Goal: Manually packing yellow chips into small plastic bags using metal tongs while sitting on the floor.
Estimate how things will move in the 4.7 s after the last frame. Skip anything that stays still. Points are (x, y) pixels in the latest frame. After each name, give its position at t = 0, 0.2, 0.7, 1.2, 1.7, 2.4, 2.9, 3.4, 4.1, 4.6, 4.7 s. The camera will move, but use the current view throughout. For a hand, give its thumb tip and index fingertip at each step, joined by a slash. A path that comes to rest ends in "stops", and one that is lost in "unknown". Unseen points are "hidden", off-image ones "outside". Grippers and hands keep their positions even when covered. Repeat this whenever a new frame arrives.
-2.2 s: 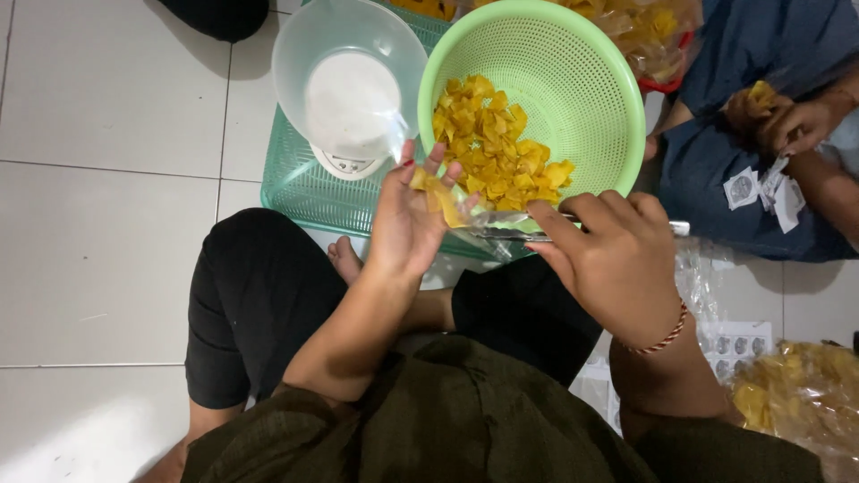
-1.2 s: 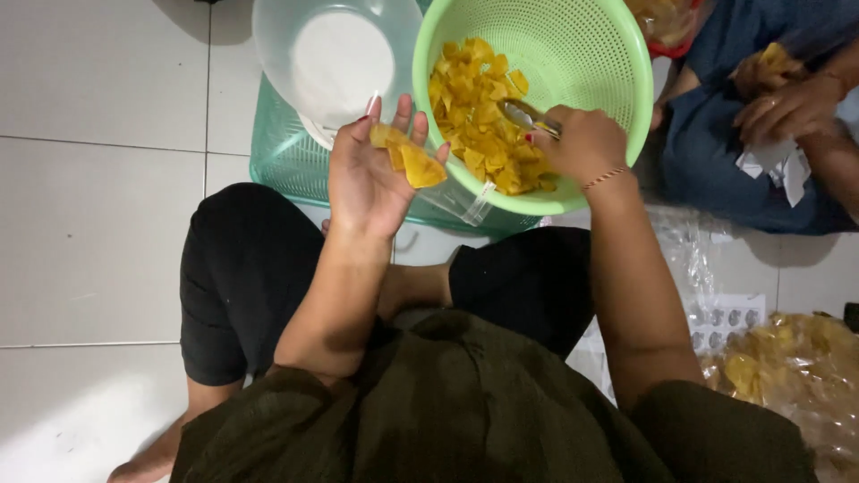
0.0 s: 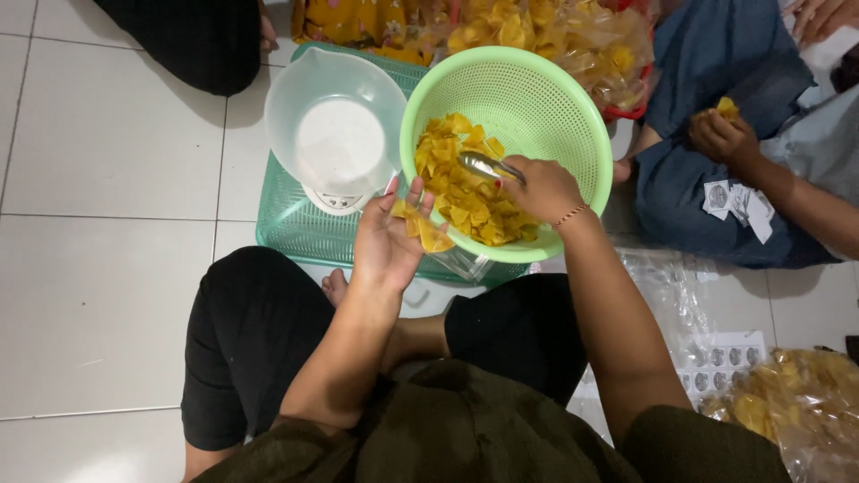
metal tongs: (497, 169) (494, 150) (510, 161) (569, 236) (538, 257) (533, 248) (515, 190) (520, 180) (554, 195) (496, 241) (487, 241)
small clear plastic bag with chips: (436, 239) (436, 238) (429, 235) (427, 226) (425, 229) (428, 223) (424, 221) (424, 223) (423, 217) stops
left hand: (390, 198)/(394, 181) (389, 197)/(395, 181) (384, 191)/(390, 179) (373, 187)/(385, 172) (370, 188)/(386, 166) (383, 199)/(379, 168) (382, 193)/(385, 174) (389, 195)/(390, 177) (380, 191)/(384, 172) stops
right hand: (503, 181)/(505, 170) (496, 163)/(501, 158) (520, 176)/(516, 162) (574, 258)/(563, 217) (539, 283)/(532, 235) (534, 267)/(529, 230) (519, 205)/(532, 195) (526, 190)/(534, 190) (560, 215)/(555, 192) (506, 260)/(507, 230) (503, 261)/(504, 230)

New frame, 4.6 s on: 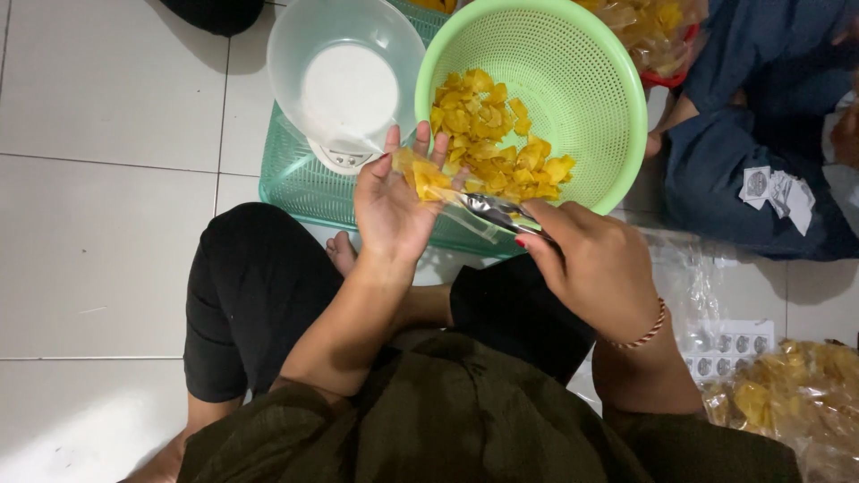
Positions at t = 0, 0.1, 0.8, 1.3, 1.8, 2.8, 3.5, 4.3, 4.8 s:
metal tongs: (513, 219) (503, 218) (499, 222) (542, 230) (572, 171) (533, 153) (513, 179) (522, 162) (542, 152)
small clear plastic bag with chips: (436, 185) (437, 185) (443, 177) (408, 166) (429, 180) (435, 189) stops
left hand: (386, 158)/(391, 132) (387, 159)/(391, 130) (417, 172)/(409, 123) (384, 157)/(381, 113) (398, 156)/(401, 125) (405, 161)/(412, 153) (404, 166)/(412, 154) stops
right hand: (522, 240)/(526, 207) (518, 242)/(522, 208) (503, 235)/(509, 209) (548, 269)/(553, 205) (573, 190)/(598, 186) (529, 171)/(561, 165) (511, 205)/(544, 158) (526, 199)/(564, 147) (544, 178)/(554, 168)

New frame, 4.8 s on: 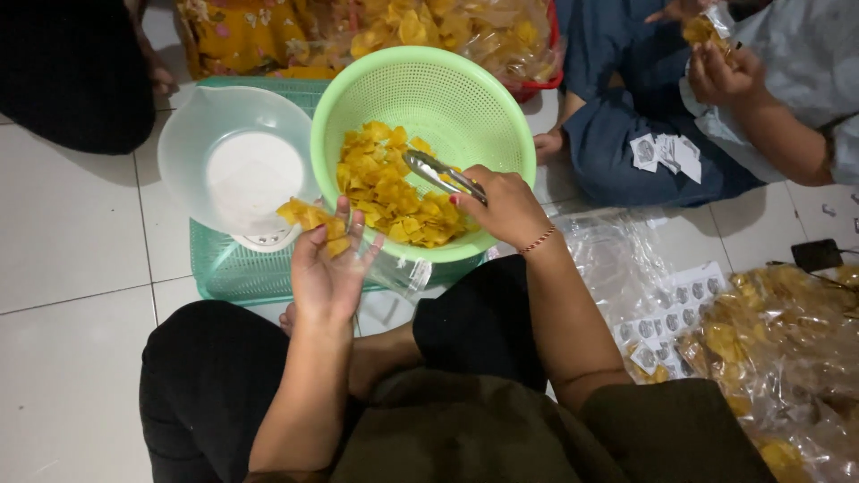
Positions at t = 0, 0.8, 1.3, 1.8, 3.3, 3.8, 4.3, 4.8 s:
metal tongs: (448, 177) (462, 170) (465, 180) (452, 184) (506, 217) (439, 244) (421, 245) (414, 240)
small clear plastic bag with chips: (354, 243) (350, 235) (351, 240) (349, 241) (334, 224) (359, 238) (357, 233) (315, 224)
left hand: (323, 229)/(325, 214) (320, 224)/(321, 197) (317, 224)/(321, 208) (316, 226)/(316, 218) (297, 226)/(298, 194) (328, 226)/(314, 189) (330, 228)/(309, 190) (300, 223)/(291, 191)
right hand: (457, 199)/(465, 188) (474, 196)/(483, 189) (481, 199)/(491, 194) (473, 199)/(474, 173) (522, 233)/(510, 199) (453, 257)/(442, 232) (442, 258)/(430, 234) (441, 256)/(423, 224)

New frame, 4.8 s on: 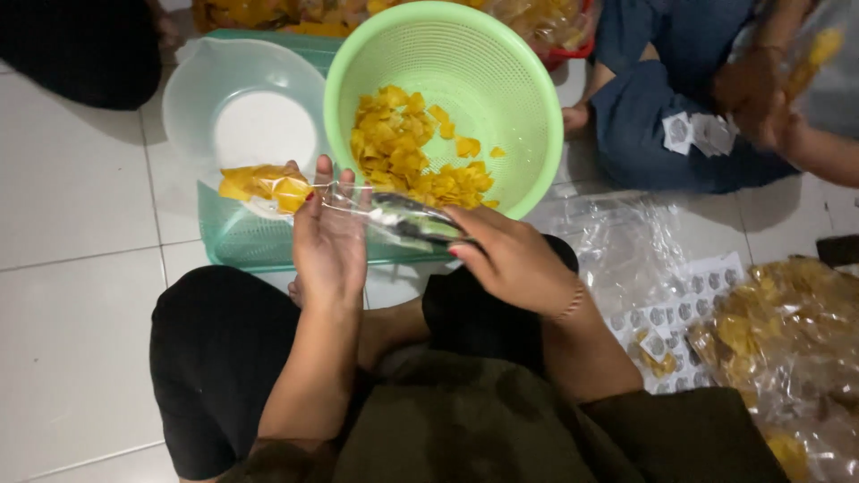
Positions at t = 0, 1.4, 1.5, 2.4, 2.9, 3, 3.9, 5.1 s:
metal tongs: (432, 225) (435, 223) (435, 223) (444, 233) (455, 216) (453, 219) (420, 175) (460, 169)
small clear plastic bag with chips: (329, 201) (359, 216) (358, 216) (354, 236) (369, 247) (366, 246) (378, 243) (385, 249)
left hand: (314, 199)/(305, 165) (336, 190)/(362, 165) (332, 190)/(359, 163) (275, 191)/(294, 166) (292, 198)/(301, 165) (292, 197)/(302, 166) (303, 196)/(319, 180) (311, 198)/(322, 181)
right hand: (458, 245)/(443, 209) (434, 266)/(441, 262) (434, 268)/(440, 263) (444, 267)/(438, 252) (454, 250)/(457, 252) (449, 255)/(459, 255) (417, 199)/(449, 146) (471, 191)/(480, 174)

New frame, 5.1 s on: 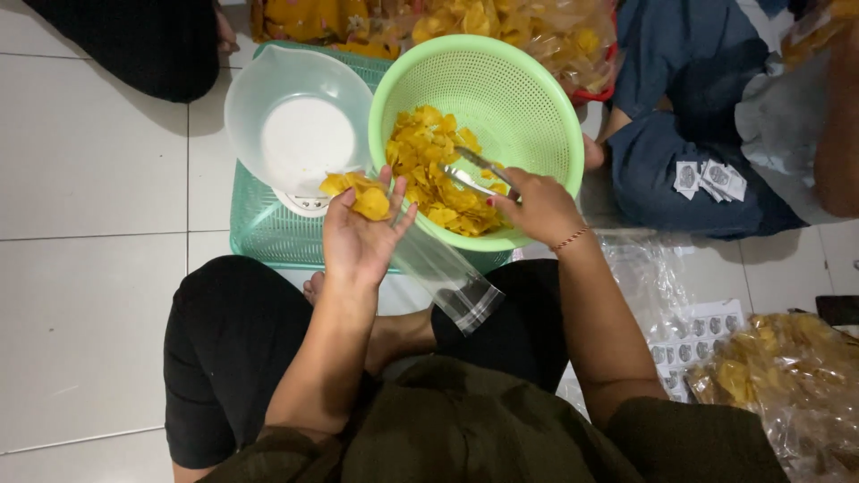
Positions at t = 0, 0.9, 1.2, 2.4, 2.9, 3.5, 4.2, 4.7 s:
metal tongs: (486, 177) (465, 185) (462, 188) (566, 229) (528, 260) (578, 216) (471, 189) (527, 184)
small clear plastic bag with chips: (413, 246) (411, 248) (410, 250) (360, 217) (389, 222) (382, 205) (350, 204) (357, 203)
left hand: (349, 191)/(359, 177) (352, 190)/(361, 174) (351, 191)/(361, 176) (287, 185)/(289, 161) (327, 194)/(325, 161) (301, 185)/(300, 162) (260, 185)/(264, 168) (275, 182)/(280, 167)
right hand: (496, 199)/(504, 184) (480, 205)/(486, 189) (480, 203)/(481, 190) (573, 260)/(567, 212) (540, 284)/(532, 234) (581, 251)/(578, 197) (480, 205)/(490, 196) (538, 211)/(538, 184)

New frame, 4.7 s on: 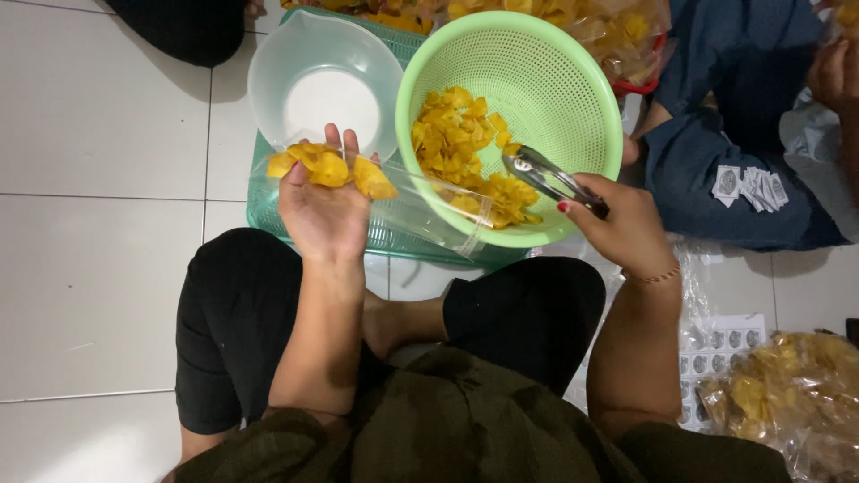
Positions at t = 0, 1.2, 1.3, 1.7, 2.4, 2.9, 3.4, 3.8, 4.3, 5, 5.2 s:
metal tongs: (556, 181) (547, 229) (561, 220) (504, 167) (502, 150) (527, 162) (532, 196) (532, 195) (593, 224) (523, 246) (517, 243)
small clear plastic bag with chips: (378, 189) (396, 194) (394, 194) (373, 195) (370, 195) (372, 198) (376, 199) (375, 201) (381, 201) (440, 213) (437, 208)
left hand: (296, 162)/(302, 147) (324, 172)/(330, 143) (320, 170)/(327, 142) (281, 165)/(299, 155) (284, 166)/(305, 151) (290, 167)/(312, 153) (293, 167)/(313, 154) (293, 168)/(314, 153) (301, 169)/(323, 142) (384, 186)/(384, 156) (393, 191)/(389, 167)
right hand: (565, 210)/(568, 182) (558, 261)/(559, 206) (570, 255)/(571, 198) (512, 201)/(524, 177) (514, 172)/(517, 156) (541, 181)/(540, 175) (545, 211)/(550, 198) (545, 207)/(548, 201) (604, 249)/(601, 218) (546, 268)/(541, 237) (534, 263)/(532, 233)

